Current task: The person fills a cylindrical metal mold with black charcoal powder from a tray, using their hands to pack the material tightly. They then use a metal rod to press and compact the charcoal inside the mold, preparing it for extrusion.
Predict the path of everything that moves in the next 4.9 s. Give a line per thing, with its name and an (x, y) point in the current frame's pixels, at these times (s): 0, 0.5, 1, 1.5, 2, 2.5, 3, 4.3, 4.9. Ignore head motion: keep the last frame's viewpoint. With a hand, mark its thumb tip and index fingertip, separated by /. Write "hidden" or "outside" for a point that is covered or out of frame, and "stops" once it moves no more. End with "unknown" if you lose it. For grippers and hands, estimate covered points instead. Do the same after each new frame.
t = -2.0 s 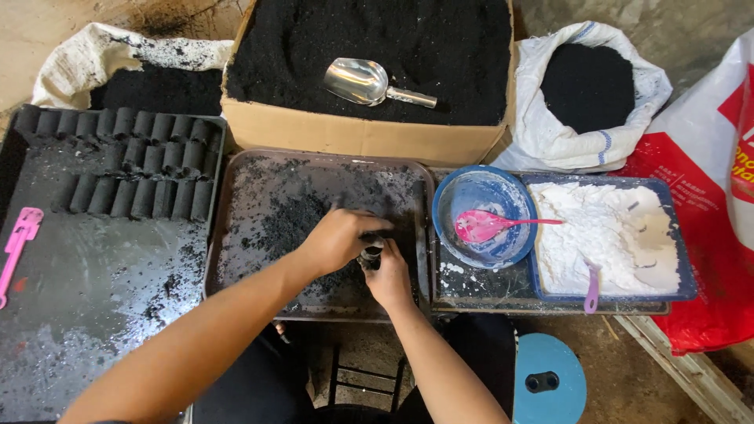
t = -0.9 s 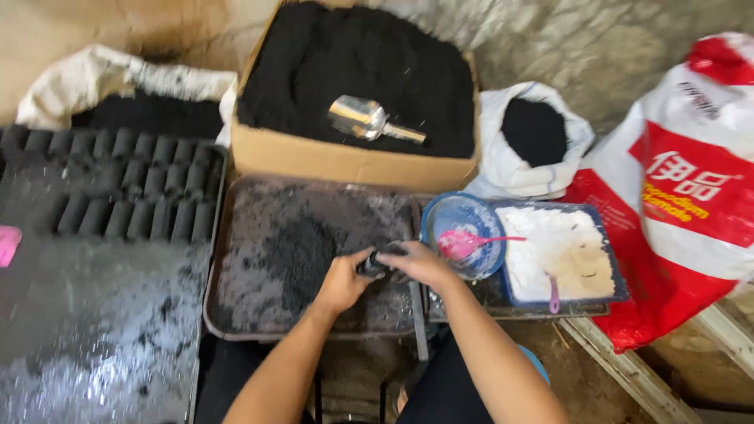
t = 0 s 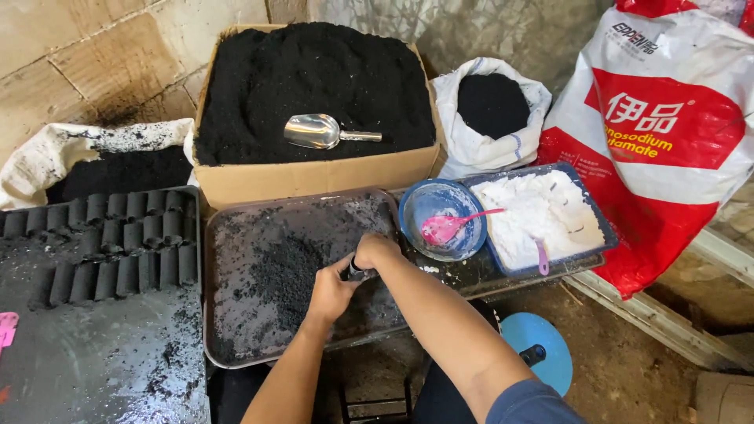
metal pressing rod: (366, 272) (360, 266) hidden hidden hidden (398, 249) stops
left hand: (359, 285)/(354, 260) (360, 283)/(354, 259) (359, 283)/(355, 259) (361, 286)/(354, 263) (363, 284)/(354, 260) (363, 280)/(357, 257) (304, 291)/(293, 269) (294, 310)/(297, 291) (316, 342)/(271, 287)
right hand: (360, 266)/(371, 253) (364, 262)/(367, 261) (364, 261)/(365, 270) (366, 258)/(368, 265) (361, 260)/(363, 266) (351, 283)/(364, 265) (356, 284)/(360, 266) (356, 280)/(355, 272) (353, 281)/(354, 271)

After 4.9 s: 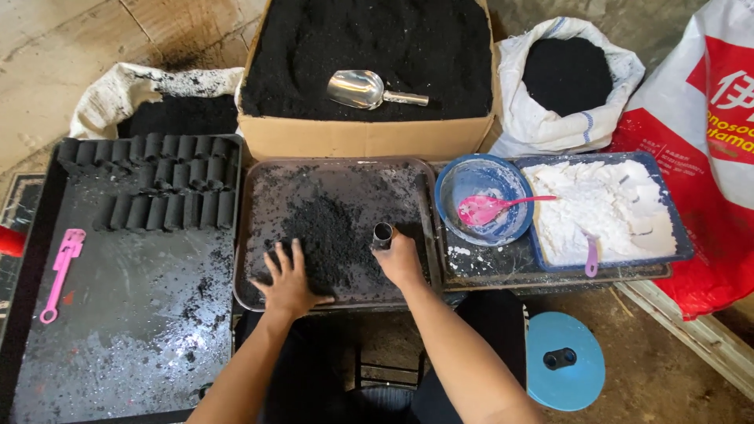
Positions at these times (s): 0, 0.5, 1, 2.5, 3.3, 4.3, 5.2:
left hand: (331, 300)/(296, 241) (324, 253)/(286, 224) (332, 277)/(325, 239) (332, 225)/(343, 219) (375, 222)/(391, 220) (379, 221)/(402, 208) (349, 215)/(341, 189)

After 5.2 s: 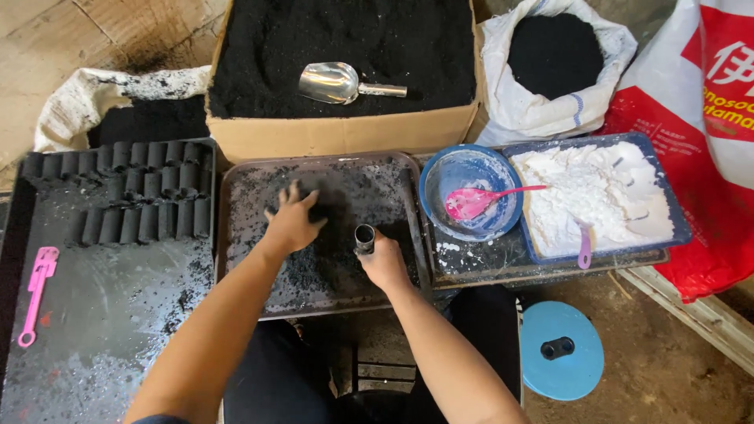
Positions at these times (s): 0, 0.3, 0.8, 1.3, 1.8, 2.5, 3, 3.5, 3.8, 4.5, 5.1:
left hand: (327, 220)/(318, 193) (331, 236)/(322, 211) (327, 275)/(324, 243) (307, 274)/(315, 255) (329, 232)/(345, 214) (355, 228)/(371, 218) (331, 224)/(341, 209) (333, 232)/(320, 211) (341, 254)/(330, 237) (340, 255)/(297, 240) (332, 278)/(334, 259)

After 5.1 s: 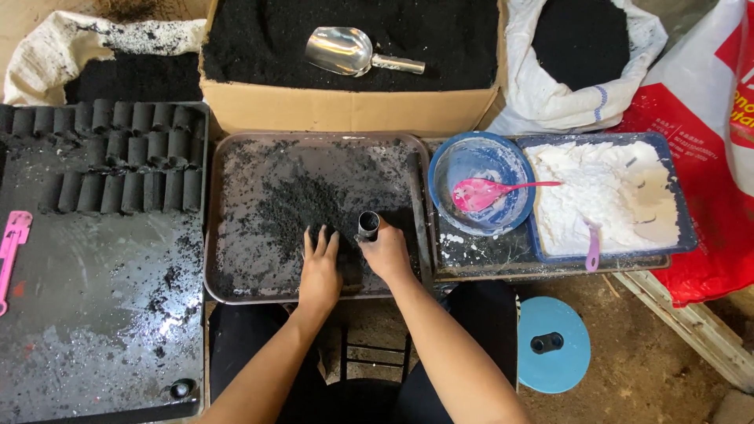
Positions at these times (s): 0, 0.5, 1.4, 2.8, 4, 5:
left hand: (330, 264)/(334, 245) (311, 249)/(327, 231) (361, 217)/(388, 210) (322, 197)/(321, 177) (317, 281)/(327, 257) (301, 232)/(326, 219)

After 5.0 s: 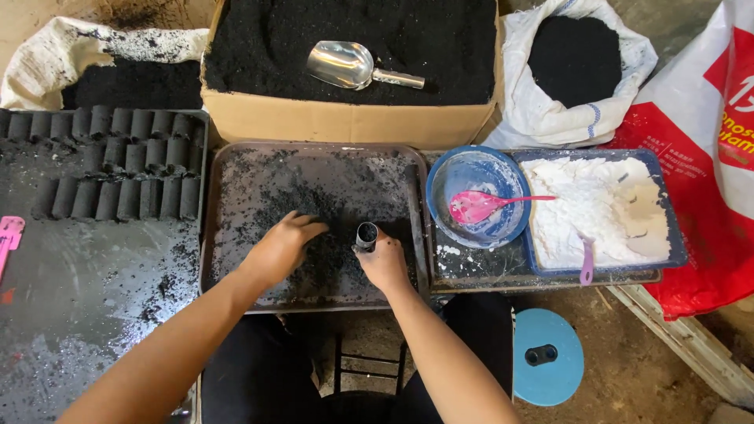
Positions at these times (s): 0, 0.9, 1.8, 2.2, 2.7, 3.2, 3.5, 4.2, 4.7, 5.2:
left hand: (298, 242)/(324, 230) (352, 231)/(377, 226) (362, 223)/(371, 220) (308, 204)/(290, 184) (337, 249)/(325, 222) (314, 272)/(324, 258) (324, 280)/(338, 258) (308, 225)/(323, 218) (365, 223)/(382, 221) (358, 226)/(383, 224)

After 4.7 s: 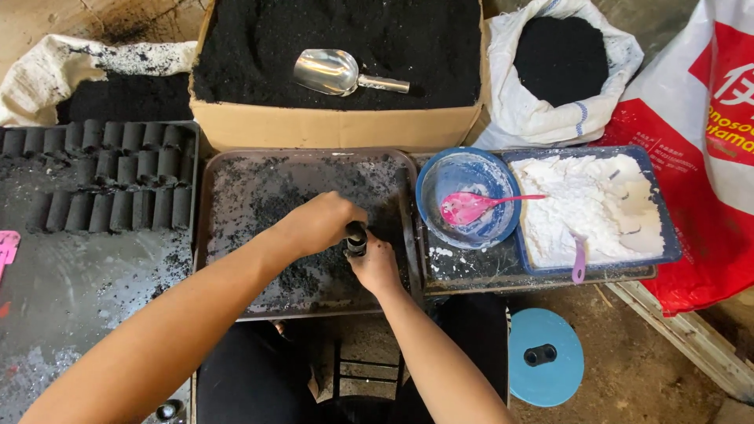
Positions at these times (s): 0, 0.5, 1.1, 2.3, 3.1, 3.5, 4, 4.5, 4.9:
left hand: (351, 227)/(369, 224) (345, 229)/(369, 227) (351, 231)/(365, 227) (334, 262)/(340, 244) (287, 269)/(305, 258) (324, 235)/(341, 231) (343, 228)/(364, 229) (347, 229)/(357, 225) (334, 222)/(338, 205)

